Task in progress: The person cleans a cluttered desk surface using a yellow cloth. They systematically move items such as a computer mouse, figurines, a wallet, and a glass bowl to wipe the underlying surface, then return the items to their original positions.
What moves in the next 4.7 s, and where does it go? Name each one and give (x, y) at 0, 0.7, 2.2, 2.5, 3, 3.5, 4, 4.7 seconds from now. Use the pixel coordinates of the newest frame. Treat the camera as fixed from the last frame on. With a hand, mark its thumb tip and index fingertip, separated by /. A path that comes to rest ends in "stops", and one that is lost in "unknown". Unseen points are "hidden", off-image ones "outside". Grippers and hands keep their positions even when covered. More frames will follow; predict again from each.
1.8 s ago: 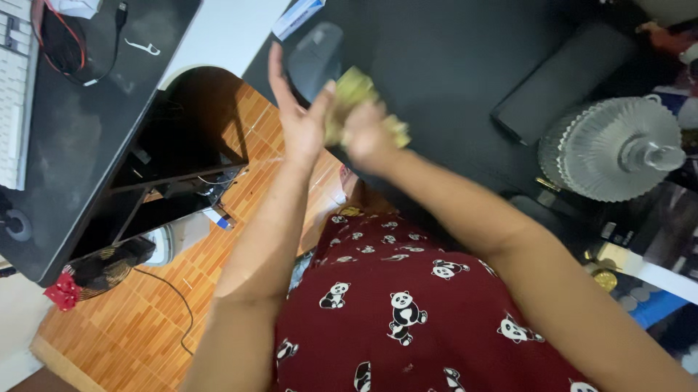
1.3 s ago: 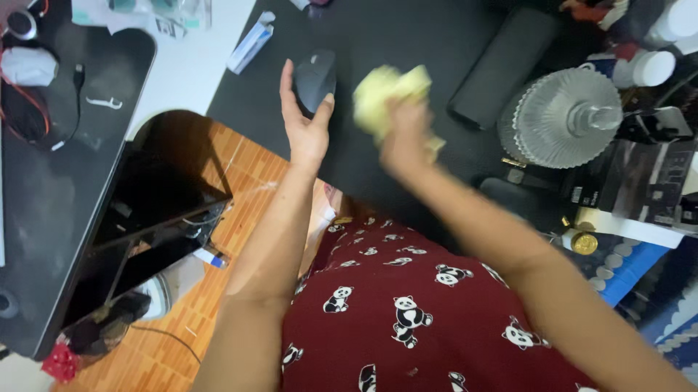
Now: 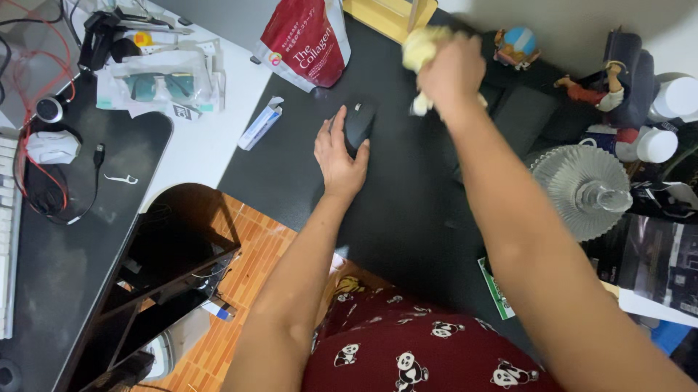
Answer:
yellow cloth: (423, 54) (414, 100) (459, 144) (449, 152) (437, 188) (372, 227) (334, 306) (304, 312)
dark gray computer mouse: (358, 123) (364, 114) hidden hidden (333, 148) stops
blue-hatted figurine on round base: (516, 47) (516, 47) (433, 83) (406, 130) (359, 208) (341, 246) (335, 249) (327, 263)
small panda figurine: hidden hidden (430, 64) (414, 88) (363, 150) stops
left hand: (366, 144)/(340, 108) (373, 136)/(351, 100) (438, 104)/(440, 62) (405, 139)/(399, 107) (362, 224)/(358, 192) (340, 261)/(339, 238) (334, 268)/(325, 232) (321, 270)/(326, 247)
right hand: (430, 66)/(437, 49) (421, 117)/(413, 99) (462, 142)/(471, 120) (456, 156)/(454, 135) (448, 193)/(449, 165) (368, 248)/(356, 240) (315, 320)/(303, 310) (321, 335)/(302, 316)

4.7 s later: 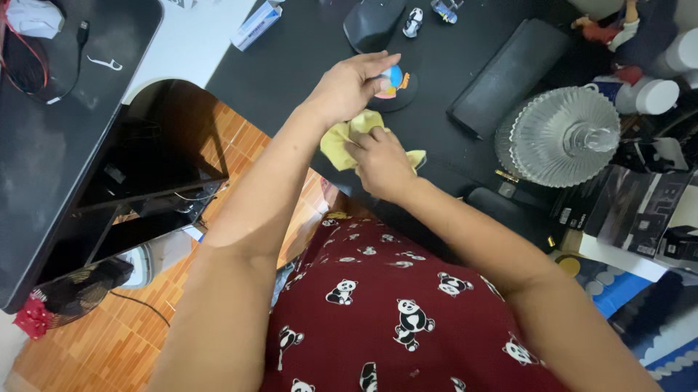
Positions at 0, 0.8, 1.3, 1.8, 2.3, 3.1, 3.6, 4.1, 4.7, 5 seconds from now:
yellow cloth: (351, 142) (409, 182) (426, 70) (407, 139) (407, 139) (416, 130) (488, 125) (465, 67) outside outside
blue-hatted figurine on round base: (392, 82) (498, 94) (422, 105) (349, 90) (419, 58) stops
small panda figurine: (413, 23) (413, 23) (413, 23) (413, 23) (434, 47) (452, 17) (469, 16) outside outside (382, 1)
small blue-gray figurine: (445, 10) (445, 10) (445, 10) (445, 10) (445, 10) (445, 10) (445, 10) (445, 10) (474, 15) (426, 37)
left hand: (386, 84)/(398, 57) (476, 116)/(500, 76) (382, 120)/(420, 100) (337, 107)/(368, 80) (352, 80)/(379, 33) (479, 18)/outside outside outside (465, 28)/outside (417, 50)/(430, 24)
right hand: (363, 170)/(348, 147) (434, 182)/(419, 169) (450, 104)/(430, 80) (424, 60)/(421, 59) (422, 50)/(443, 25) (424, 138)/(429, 115) (507, 109)/(517, 98) (451, 99)/(456, 62) (544, 40)/(572, 1) (495, 32)/outside

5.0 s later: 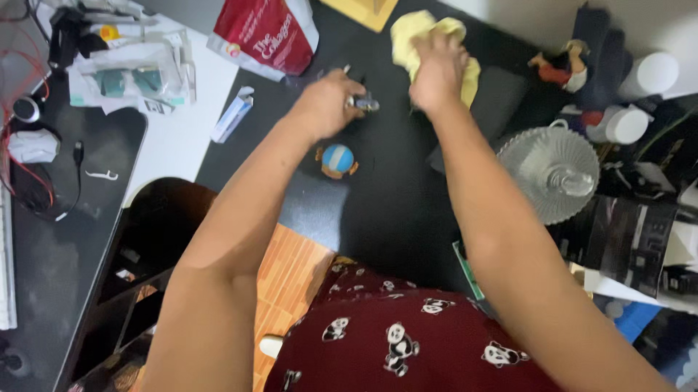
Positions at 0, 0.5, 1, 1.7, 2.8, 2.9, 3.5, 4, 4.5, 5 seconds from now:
yellow cloth: (425, 49) (359, 85) (420, 17) (313, 106) (325, 222) (342, 207) (391, 181) (410, 189) (451, 209) (469, 206)
small panda figurine: (310, 75) (278, 83) (271, 101) (190, 180) (224, 201) (234, 187) (323, 124) (331, 131) stops
small blue-gray figurine: (363, 102) (302, 71) (293, 89) (205, 155) (227, 172) (238, 157) (334, 112) stops
long black wallet: (491, 109) (491, 109) (491, 109) (491, 109) (491, 109) (491, 109) (491, 109) (491, 109) (565, 87) (526, 89)
left hand: (358, 118)/(362, 94) (304, 87)/(294, 66) (301, 103)/(292, 83) (214, 162)/(205, 148) (242, 181)/(228, 168) (247, 166)/(229, 155) (337, 125)/(322, 100) (422, 105)/(412, 59) (517, 149)/(492, 73) (460, 127)/(447, 104)
right hand: (422, 80)/(416, 45) (365, 112)/(351, 96) (413, 20)/outside (317, 118)/(310, 90) (339, 235)/(327, 216) (354, 220)/(341, 200) (403, 196)/(393, 176) (416, 178)/(413, 158) (452, 192)/(455, 172) (485, 207)/(474, 184)

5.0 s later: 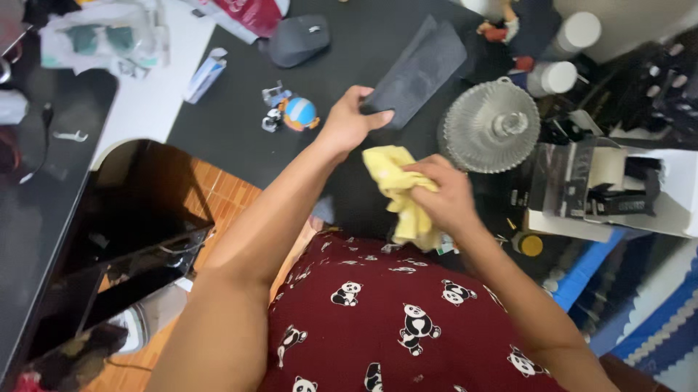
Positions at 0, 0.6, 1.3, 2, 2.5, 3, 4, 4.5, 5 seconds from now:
yellow cloth: (401, 191) (189, 219) (97, 183) (186, 228) (178, 289) (216, 229) (345, 52) (261, 242) (280, 128)
long black wallet: (417, 74) (203, 124) (153, 227) (126, 199) (94, 257) (142, 237) (185, 230) (176, 230) (150, 229)
left hand: (389, 115)/(376, 94) (224, 205)/(216, 185) (165, 253)/(123, 237) (149, 248)/(105, 235) (33, 289)/(96, 232) (82, 255)/(147, 213) (139, 234)/(200, 208) (133, 232)/(189, 210) (94, 238)/(152, 207)
right hand: (417, 189)/(405, 169) (229, 217)/(191, 211) (112, 165)/(77, 142) (126, 232)/(121, 203) (197, 291)/(156, 275) (247, 235)/(234, 212) (354, 38)/(354, 12) (280, 247)/(265, 241) (289, 156)/(281, 137)

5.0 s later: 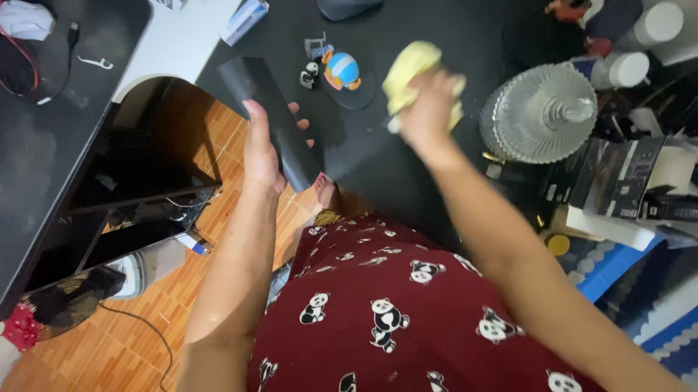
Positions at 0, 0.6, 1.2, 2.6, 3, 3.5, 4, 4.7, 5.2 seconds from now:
yellow cloth: (414, 78) (371, 106) (395, 96) (376, 118) (387, 108) outside (414, 78) (443, 82) (451, 87)
long black wallet: (273, 122) outside outside outside outside outside (453, 31) (411, 26) (411, 26)
action figure with dark cape: (583, 13) (583, 13) (583, 13) (583, 13) (583, 13) (583, 13) (583, 13) (583, 13) (629, 16)
left hand: (244, 104)/(283, 102) outside outside outside outside outside (437, 44)/outside (538, 24)/outside (587, 36)/(606, 2)
right hand: (409, 110)/(411, 87) (362, 130)/(363, 110) (382, 117)/(389, 104) (358, 125)/(380, 120) (356, 109)/(390, 112) (476, 7)/outside (389, 94)/(414, 74) (427, 94)/(453, 79) (435, 100)/(462, 86)

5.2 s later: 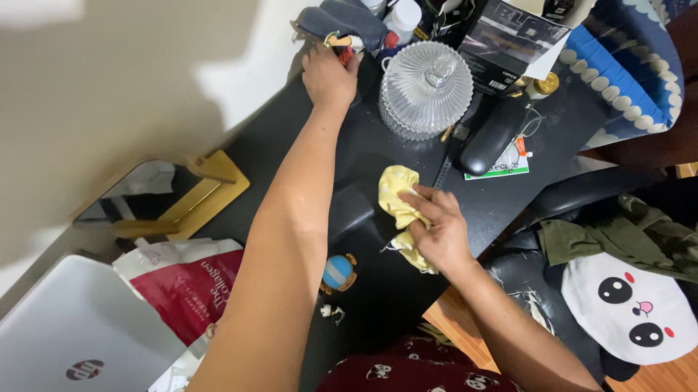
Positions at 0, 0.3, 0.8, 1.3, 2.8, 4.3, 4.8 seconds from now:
yellow cloth: (402, 207) (403, 205) (407, 213) (418, 223) (557, 284) (552, 320) (528, 311)
action figure with dark cape: (344, 38) (336, 41) (317, 85) (301, 140) (460, 263) (448, 252) (433, 233)
left hand: (357, 57)/(329, 49) (345, 60)/(329, 54) (326, 103)/(313, 93) (324, 156)/(301, 136) (457, 275)/(461, 269) (442, 265)/(444, 263) (437, 253)/(445, 257)
right hand: (415, 222)/(403, 195) (413, 219)/(402, 194) (417, 224)/(406, 198) (437, 238)/(424, 210) (593, 305)/(566, 277) (565, 332)/(554, 305) (551, 337)/(535, 322)

